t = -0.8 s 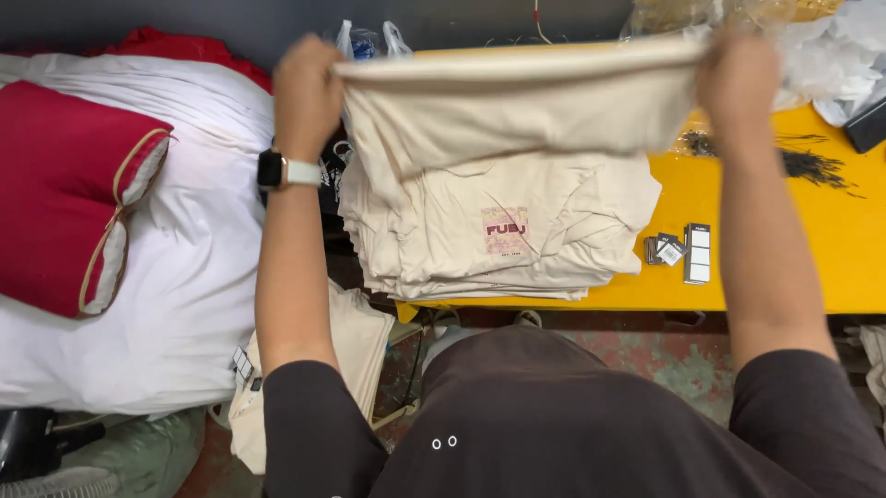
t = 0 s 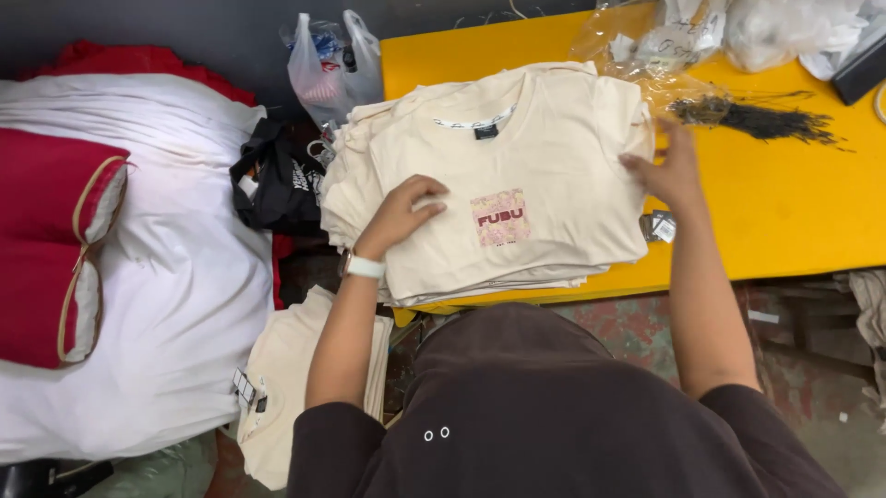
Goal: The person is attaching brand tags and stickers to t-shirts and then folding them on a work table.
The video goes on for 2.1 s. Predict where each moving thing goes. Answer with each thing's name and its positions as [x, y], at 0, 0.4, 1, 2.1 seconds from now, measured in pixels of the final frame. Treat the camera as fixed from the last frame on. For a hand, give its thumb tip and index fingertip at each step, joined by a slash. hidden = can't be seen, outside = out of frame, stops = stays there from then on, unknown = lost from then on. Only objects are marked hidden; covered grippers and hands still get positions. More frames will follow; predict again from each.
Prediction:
long black-and-white hang tag: [698, 223] [698, 223] [698, 223] [717, 205]
small white barcode tag: [664, 228] [664, 228] [696, 224] [758, 171]
left hand: [438, 208]/[441, 193] [483, 188]/[485, 180] [696, 209]/[695, 204] [726, 183]/[720, 175]
right hand: [632, 156]/[662, 120] [667, 219]/[685, 205] [692, 221]/[702, 215] [745, 173]/[751, 168]

